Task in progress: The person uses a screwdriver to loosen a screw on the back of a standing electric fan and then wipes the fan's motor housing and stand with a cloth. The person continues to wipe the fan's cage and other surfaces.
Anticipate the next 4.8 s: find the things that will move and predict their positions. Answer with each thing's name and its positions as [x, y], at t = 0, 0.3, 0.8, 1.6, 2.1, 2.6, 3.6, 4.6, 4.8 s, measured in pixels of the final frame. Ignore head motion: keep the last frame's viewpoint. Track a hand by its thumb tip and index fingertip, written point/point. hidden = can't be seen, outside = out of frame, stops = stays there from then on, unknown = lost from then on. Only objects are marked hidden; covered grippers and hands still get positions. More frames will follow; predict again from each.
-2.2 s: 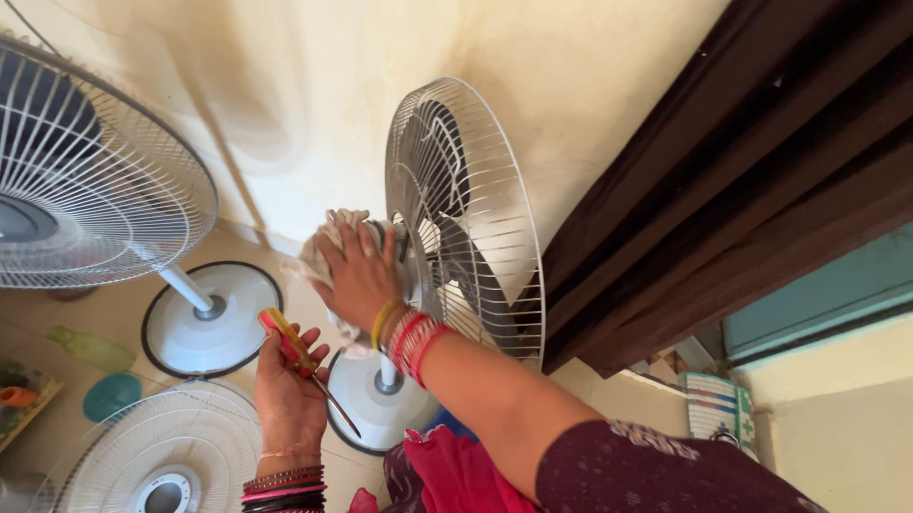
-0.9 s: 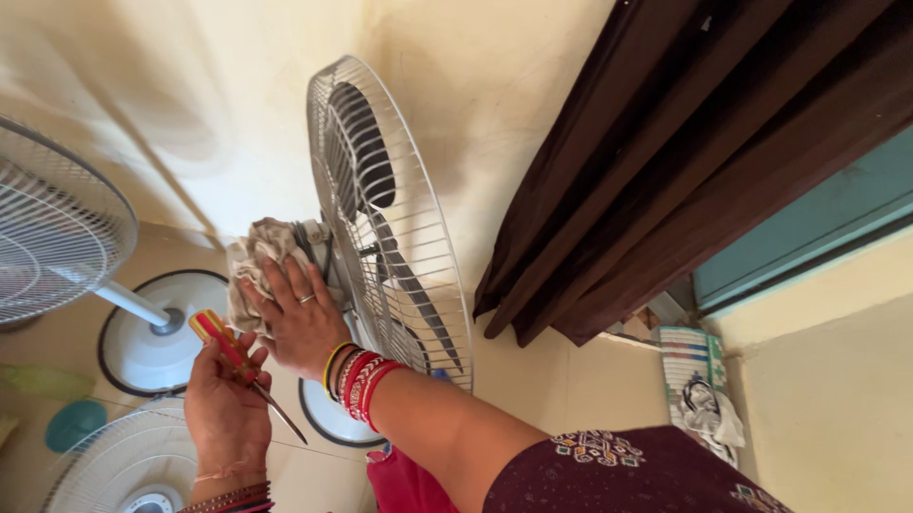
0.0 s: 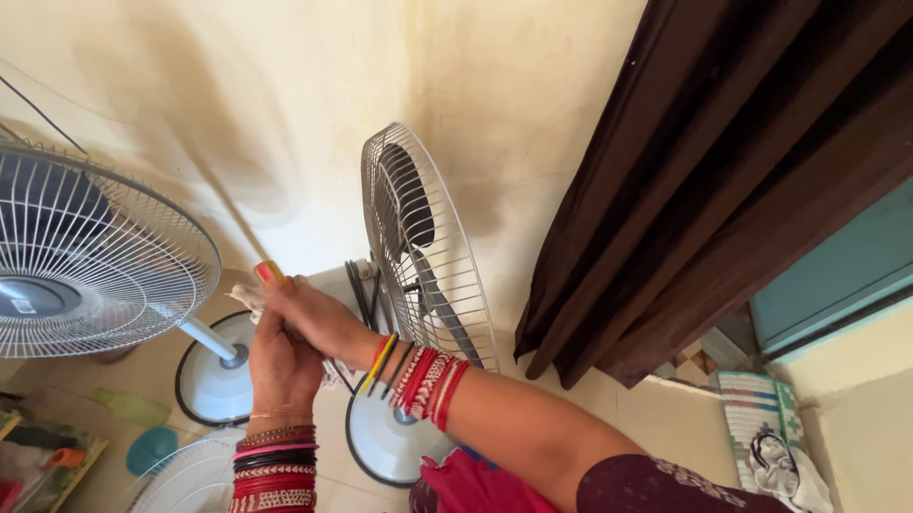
red and yellow screwdriver: [280, 291] [292, 295] [338, 223] [362, 243] [372, 230] [373, 238] [366, 236] stops
beige cleaning cloth: [257, 298] [302, 286] [330, 287] [311, 267] [335, 286] [336, 299] [336, 296] [319, 277] [321, 275]
left hand: [274, 292]/[289, 273] [265, 276]/[285, 264] [303, 254]/[308, 240] [318, 267]/[313, 253] [360, 311]/[318, 268] [314, 243]/[271, 250] [333, 301]/[334, 269] [341, 266]/[324, 241] [348, 268]/[331, 258]
right hand: [277, 284]/[254, 293] [285, 320]/[296, 300] [335, 248]/[348, 233] [364, 264]/[331, 242] [370, 254]/[345, 230] [368, 262]/[349, 239] [364, 257]/[345, 235] stops

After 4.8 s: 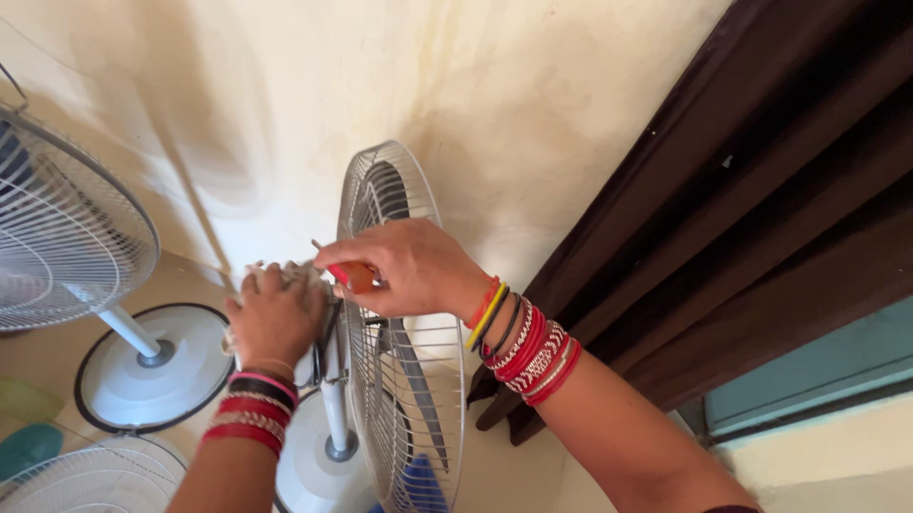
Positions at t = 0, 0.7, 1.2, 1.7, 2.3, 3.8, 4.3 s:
red and yellow screwdriver: [344, 271] [343, 271] [349, 270] [348, 272] [347, 272] [338, 240] [301, 244]
beige cleaning cloth: [285, 292] [285, 294] [286, 290] [281, 285] [301, 319] [311, 290] [281, 271]
left hand: [318, 290]/[301, 274] [305, 311]/[300, 288] [310, 306]/[300, 281] [320, 278]/[317, 277] [340, 359]/[336, 321] [272, 267]/[252, 252] [271, 260]/[297, 251]
right hand: [344, 294]/[318, 265] [345, 293]/[320, 261] [345, 292]/[325, 262] [342, 294]/[320, 264] [344, 293]/[322, 262] [317, 277]/[303, 242] [302, 301]/[280, 240]

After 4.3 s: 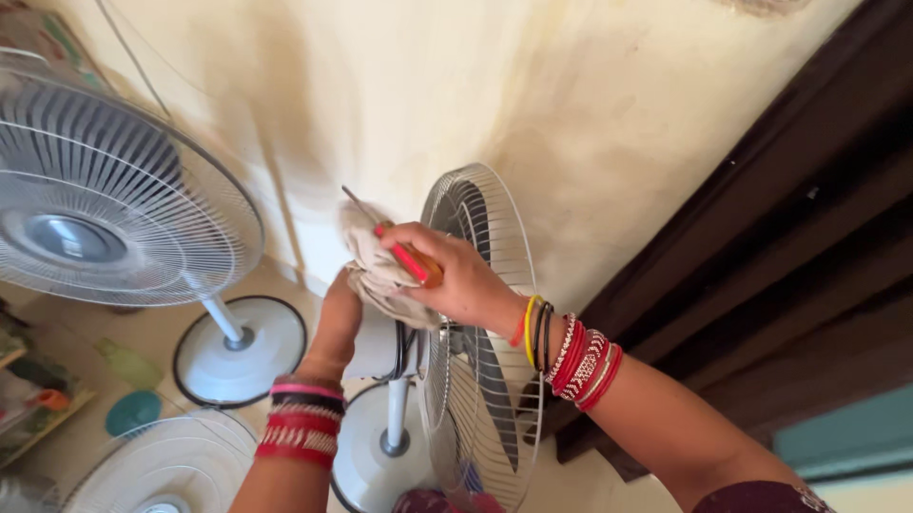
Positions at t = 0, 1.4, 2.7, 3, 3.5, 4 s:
red and yellow screwdriver: [398, 249] [395, 237] [414, 225] [412, 225] [418, 242] [397, 241]
beige cleaning cloth: [379, 271] [363, 260] [379, 257] [380, 260] [388, 275] [365, 268]
black power cord: [401, 349] [336, 377] [313, 393] [276, 405] [309, 418] [321, 384]
left hand: [359, 260]/[378, 254] [299, 323]/[302, 329] [256, 358]/[258, 354] [211, 368]/[223, 371] [296, 416]/[293, 413] [294, 347]/[291, 339]
right hand: [393, 298]/[383, 245] [381, 281]/[384, 232] [389, 269]/[396, 218] [386, 269]/[395, 219] [388, 280]/[396, 230] [374, 282]/[379, 230]

